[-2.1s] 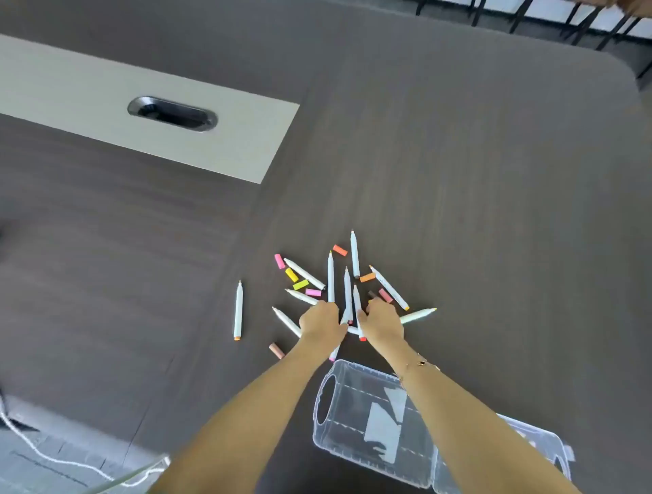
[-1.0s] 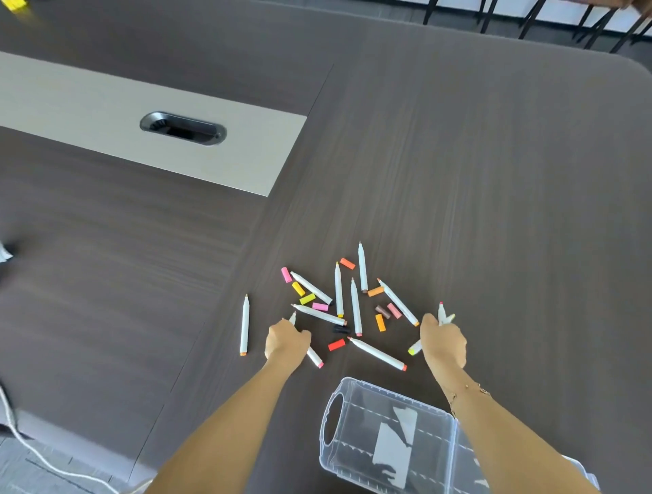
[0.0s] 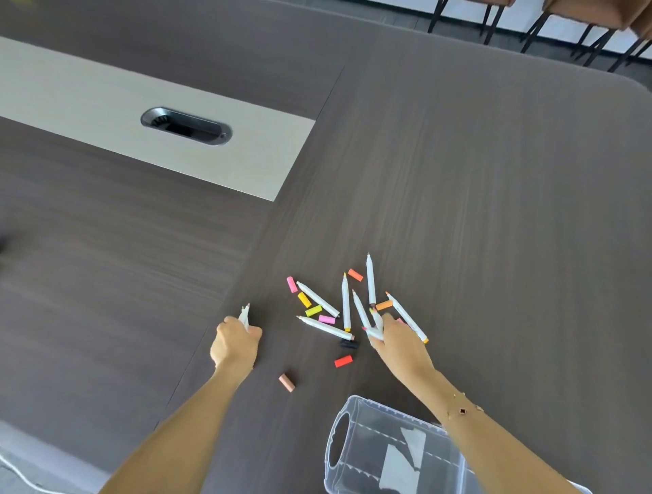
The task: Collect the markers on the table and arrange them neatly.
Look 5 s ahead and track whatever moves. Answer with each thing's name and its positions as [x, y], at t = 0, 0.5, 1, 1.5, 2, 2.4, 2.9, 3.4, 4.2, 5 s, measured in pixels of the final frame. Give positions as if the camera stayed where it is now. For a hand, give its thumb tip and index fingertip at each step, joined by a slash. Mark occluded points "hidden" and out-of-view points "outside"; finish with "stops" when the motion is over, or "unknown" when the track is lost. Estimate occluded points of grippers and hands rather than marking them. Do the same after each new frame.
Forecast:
bunch of white markers: [243, 318] [289, 314] [311, 315] [309, 297] [307, 278] [313, 271] [298, 271] [299, 284] [357, 356] [396, 354]
bunch of white markers: [376, 326] [363, 310] [408, 300] [405, 309] [382, 271] [371, 270] [347, 287] [350, 292] [442, 404] [433, 368]
white marker with orange-brown end: [242, 321] [298, 331] hidden hidden hidden hidden hidden hidden hidden hidden
left hand: [245, 330]/[237, 335] [303, 312]/[296, 330] [326, 317]/[325, 330] [316, 306]/[316, 318] [310, 290]/[304, 300] [320, 285]/[310, 290] [301, 283]/[295, 290] [298, 300]/[297, 305] [368, 361]/[363, 361] [413, 351]/[396, 355]
right hand: [369, 326]/[379, 324] [365, 319]/[372, 319] [414, 307]/[418, 303] [400, 317]/[415, 316] [386, 278]/[391, 286] [369, 283]/[376, 285] [342, 298]/[355, 296] [348, 311]/[361, 316] [431, 391]/[433, 398] [416, 357]/[430, 363]

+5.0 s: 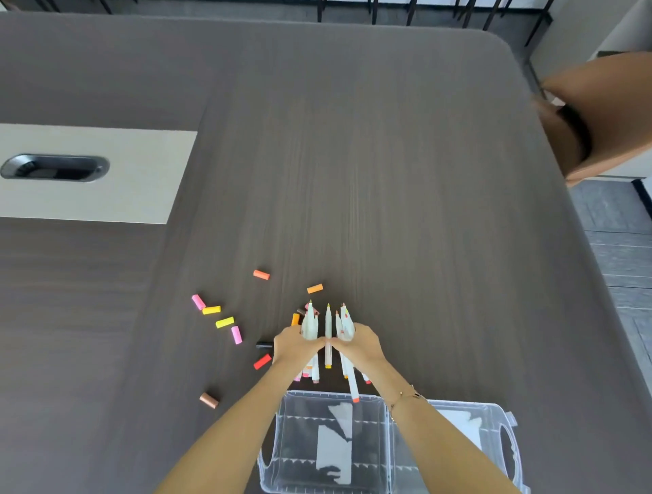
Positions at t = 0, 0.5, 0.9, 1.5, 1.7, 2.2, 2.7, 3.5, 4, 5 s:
bunch of white markers: [310, 341] [304, 348] [299, 349] [300, 350] [299, 353] [298, 354] [299, 355] [299, 353] [300, 356] [291, 362]
bunch of white markers: [346, 343] [344, 346] [344, 346] [343, 348] [343, 350] [336, 348] [340, 345] [341, 360] [342, 358] [330, 361]
left hand: [327, 333]/[310, 342] [313, 337]/[293, 338] [305, 337]/[288, 346] [308, 342]/[287, 341] [307, 349]/[286, 354] [297, 339]/[294, 326] [300, 382]/[309, 357] [300, 401]/[307, 357] [284, 409]/[301, 369] [184, 446]/[208, 421]
right hand: [329, 338]/[343, 340] [340, 335]/[354, 329] [352, 342]/[367, 331] [351, 352]/[371, 367] [350, 356]/[371, 372] [330, 343]/[342, 349] [344, 393]/[335, 361] [357, 424]/[345, 364] [368, 423]/[347, 379] [306, 299]/[311, 291]

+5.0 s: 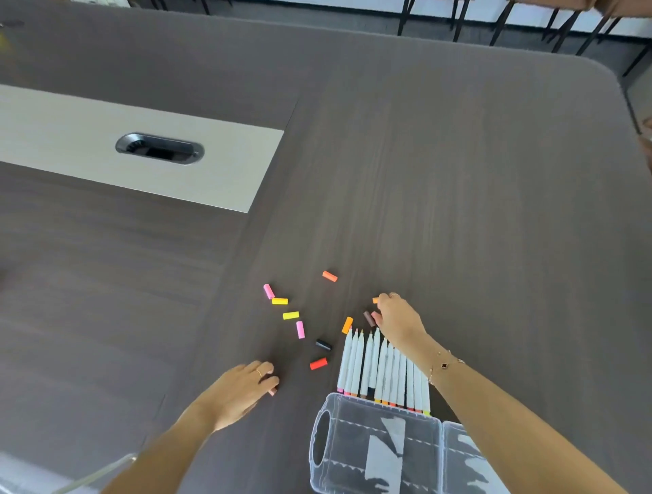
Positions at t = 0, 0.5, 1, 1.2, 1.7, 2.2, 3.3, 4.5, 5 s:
red marker cap: [318, 364] [318, 364] [318, 364] [323, 365] [290, 328] hidden hidden hidden hidden
left hand: [243, 424]/[266, 405] [268, 382]/[271, 365] [281, 349]/[288, 339] [330, 375]/[327, 351] [289, 330]/[280, 337] [258, 300]/[255, 288] [254, 306]/[249, 314] [243, 338]/[247, 331] [263, 326]/[273, 314]
right hand: [374, 308]/[377, 300] [370, 313]/[377, 306] [347, 324]/[358, 339] [333, 336]/[337, 331] [337, 343]/[344, 333] [395, 296]/[390, 287] [379, 312]/[377, 298] [343, 309]/[354, 312] [342, 328]/[351, 298]

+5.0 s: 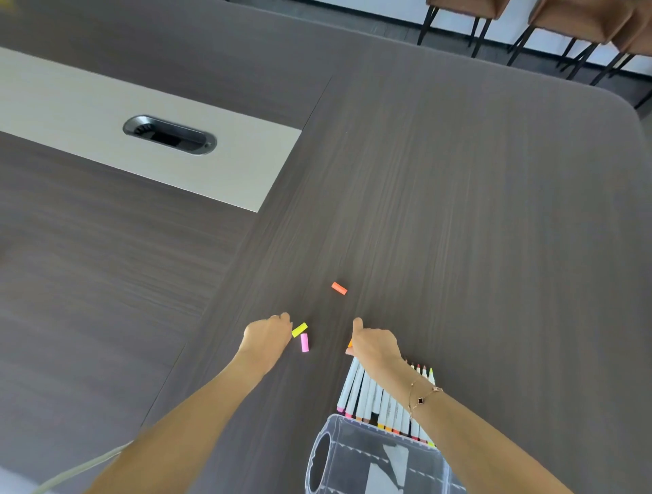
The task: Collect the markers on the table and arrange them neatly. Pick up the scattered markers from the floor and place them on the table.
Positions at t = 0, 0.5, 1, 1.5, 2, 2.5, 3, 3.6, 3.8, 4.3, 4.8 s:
lime-yellow marker cap: [300, 330] [304, 322] [307, 319] [309, 316] [390, 320] [391, 325] [393, 326] [393, 326] [393, 326] [393, 326] hidden
light pink marker cap: [305, 343] hidden hidden hidden [386, 323] [385, 326] [383, 329] [401, 353] [409, 362] [432, 392] hidden
red-orange marker cap: [339, 288] [339, 288] [332, 285] [357, 299] [383, 313] [411, 329] [412, 334] [412, 334] [412, 334] [412, 334] hidden
orange marker cap: [349, 347] [341, 311] [334, 279] [342, 286] [404, 320] [404, 318] [404, 318] [404, 318] [404, 318] [404, 318] hidden
left hand: [266, 335]/[276, 322] [298, 334]/[298, 326] [277, 337]/[290, 323] [299, 324]/[293, 320] [390, 320]/[382, 314] [379, 342]/[391, 325] [380, 334]/[399, 310] [385, 350]/[402, 325] [412, 369]/[423, 337] [535, 427]/[540, 387] outside
right hand: [348, 344]/[360, 313] [375, 315]/[373, 289] [337, 312]/[346, 283] [355, 295]/[354, 283] [409, 331]/[412, 316] [402, 340]/[410, 324] [410, 352]/[412, 322] [439, 383]/[437, 349] [467, 409]/[466, 370] outside/[582, 455] outside

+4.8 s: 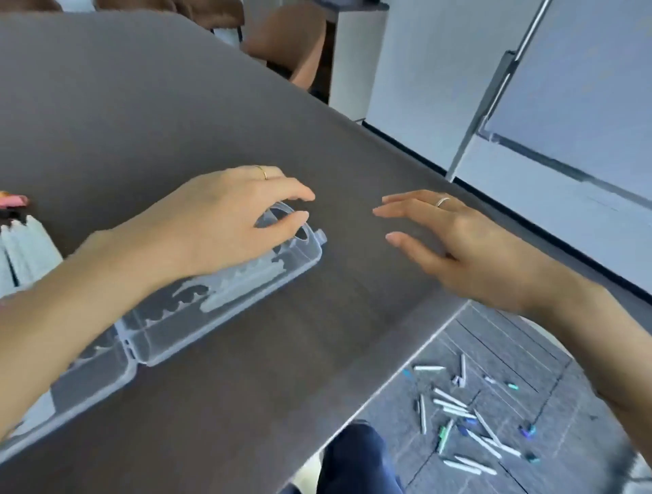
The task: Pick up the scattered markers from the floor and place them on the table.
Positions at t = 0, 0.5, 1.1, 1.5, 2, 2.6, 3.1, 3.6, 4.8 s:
bunch of white markers with cool-colored ends: [469, 465] [469, 465] [469, 465] [469, 465] [469, 465] [471, 470] [474, 467] [493, 441] [503, 443]
white marker with green end: [445, 436] [445, 436] [445, 436] [445, 436] [445, 436] [445, 436] [445, 436] [445, 436] [425, 409]
left hand: [313, 206]/[321, 194] outside [511, 379]/[508, 361] [467, 389]/[466, 382] [445, 412]/[441, 409] [427, 412]/[423, 412] [431, 419]/[423, 414] [432, 412]/[423, 407] [426, 411]/[421, 401]
right hand: [389, 239]/[369, 209] outside [573, 417]/[560, 399] [497, 414]/[493, 407] [487, 457]/[483, 452] [468, 473]/[462, 462] [492, 476]/[484, 464] [499, 450]/[496, 448] [515, 447]/[512, 445]

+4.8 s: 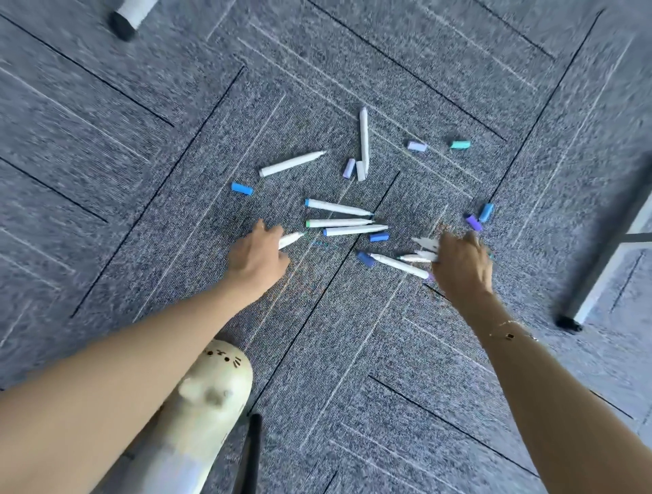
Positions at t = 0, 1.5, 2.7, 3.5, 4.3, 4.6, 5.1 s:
bunch of white markers with cool-colored ends: [289, 240] [292, 169] [346, 201] [339, 193] [303, 195] [288, 174] [264, 179]
bunch of white markers with cool-colored ends: [428, 247] [384, 261] [415, 224] [390, 211] [366, 160] [364, 165] [372, 182]
white marker with lavender end: [365, 138] [365, 138] [365, 138] [365, 138] [365, 138] [396, 146] hidden
left hand: [283, 248]/[276, 232] [272, 185]/[274, 162] [333, 200]/[339, 183] [346, 210]/[326, 205] [291, 214]/[282, 199] [285, 200]/[272, 190] [259, 199]/[250, 188]
right hand: [445, 251]/[443, 247] [388, 265]/[394, 253] [400, 234]/[408, 233] [366, 221]/[375, 229] [383, 156]/[365, 134] [383, 158]/[377, 147] [369, 197]/[383, 181]

